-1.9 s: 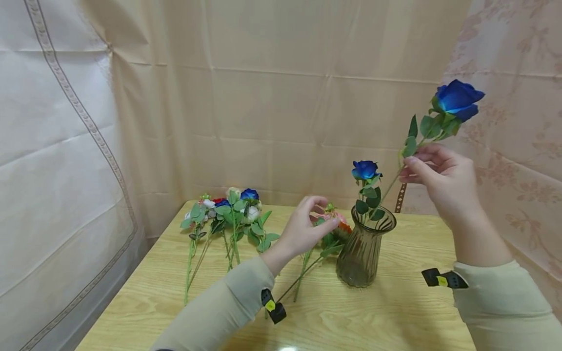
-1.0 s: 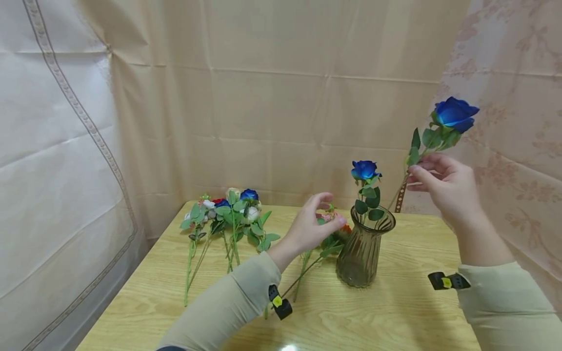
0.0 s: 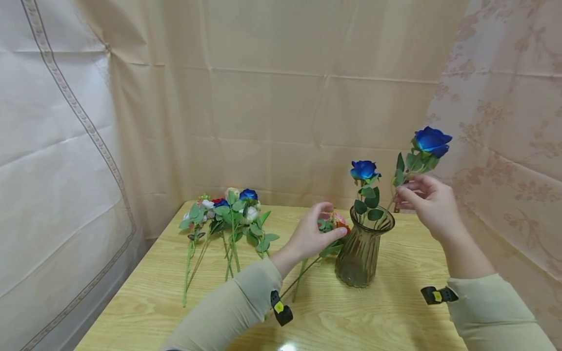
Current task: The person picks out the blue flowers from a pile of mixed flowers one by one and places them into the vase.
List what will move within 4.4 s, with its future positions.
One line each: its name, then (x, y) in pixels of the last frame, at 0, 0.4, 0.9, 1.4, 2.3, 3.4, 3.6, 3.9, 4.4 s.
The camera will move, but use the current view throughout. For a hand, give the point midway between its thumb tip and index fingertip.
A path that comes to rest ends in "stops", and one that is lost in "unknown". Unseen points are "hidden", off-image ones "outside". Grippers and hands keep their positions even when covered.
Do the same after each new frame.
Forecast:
blue rose: (414, 166) (408, 173) (398, 185) (391, 195) (382, 205) (367, 218) stops
left hand: (341, 217) (341, 221) (339, 228) (337, 236) (335, 232) (327, 238) (324, 240) (320, 242) (312, 245)
right hand: (400, 185) (394, 192) (389, 204) (383, 212) (400, 210) (397, 216) (392, 221) (386, 227) (374, 234)

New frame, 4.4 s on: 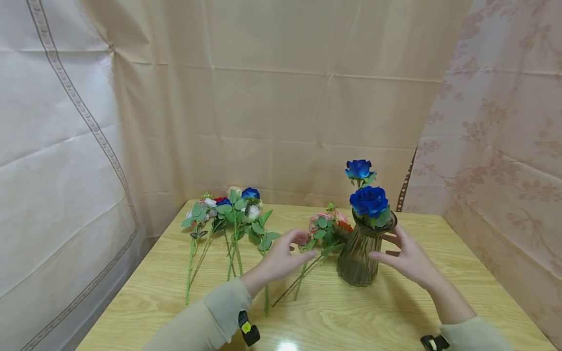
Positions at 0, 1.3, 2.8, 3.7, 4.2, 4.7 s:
left hand: (314, 243) (277, 227) (242, 214) (240, 236) (241, 241) (241, 242)

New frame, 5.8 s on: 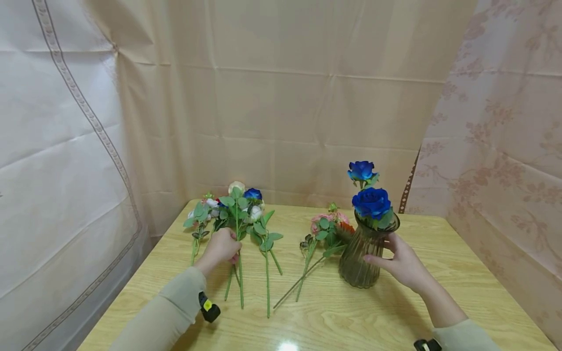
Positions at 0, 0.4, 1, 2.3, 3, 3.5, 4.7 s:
cream rose: (237, 216) (236, 211) (242, 203) (273, 224) (279, 230) (282, 232) (283, 233)
left hand: (239, 242) (239, 238) (245, 234) (272, 247) (274, 254) (280, 260) (276, 234)

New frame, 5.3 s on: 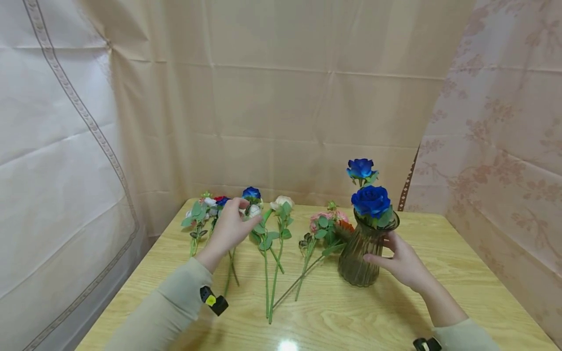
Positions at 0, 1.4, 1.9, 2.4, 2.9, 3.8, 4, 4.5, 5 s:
left hand: (257, 211) (241, 223) (241, 230) (241, 233) (238, 236) (234, 237) (235, 236) (242, 229) (252, 226)

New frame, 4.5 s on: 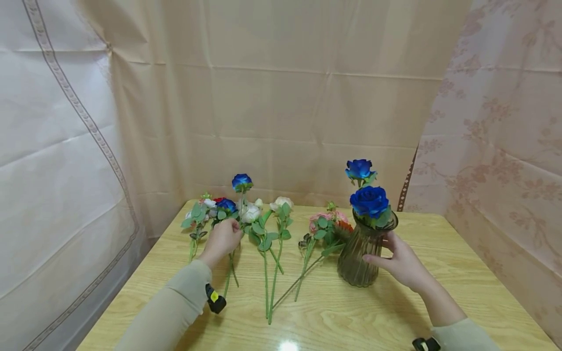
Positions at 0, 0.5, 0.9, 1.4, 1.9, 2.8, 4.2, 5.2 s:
blue rose: (242, 199) (250, 194) (257, 194) (260, 194) (273, 196) (270, 196) (264, 197) (272, 204)
left hand: (241, 230) (251, 226) (256, 228) (261, 231) (270, 239) (271, 242) (270, 242) (279, 252)
right hand: (370, 238) (370, 238) (370, 238) (370, 238) (370, 238) (371, 238) (371, 260) (323, 250)

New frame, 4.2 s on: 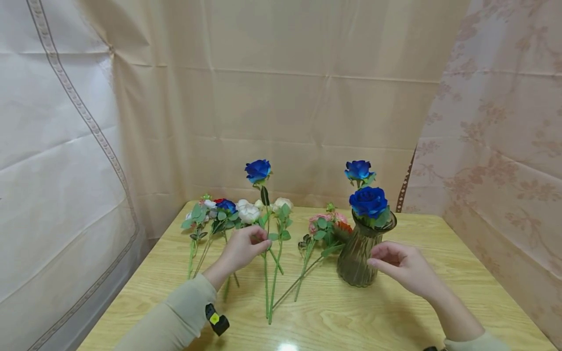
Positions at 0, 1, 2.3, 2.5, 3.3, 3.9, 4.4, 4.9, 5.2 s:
blue rose: (264, 198) (273, 205) (293, 209) (296, 211) (305, 218) (314, 218) (325, 220) (341, 220) (352, 216)
left hand: (270, 243) (279, 252) (295, 260) (297, 261) (302, 269) (302, 259) (297, 252) (301, 244) (304, 239)
right hand: (370, 260) (323, 250) (306, 229) (305, 230) (304, 232) (313, 232) (325, 236) (339, 237) (349, 234)

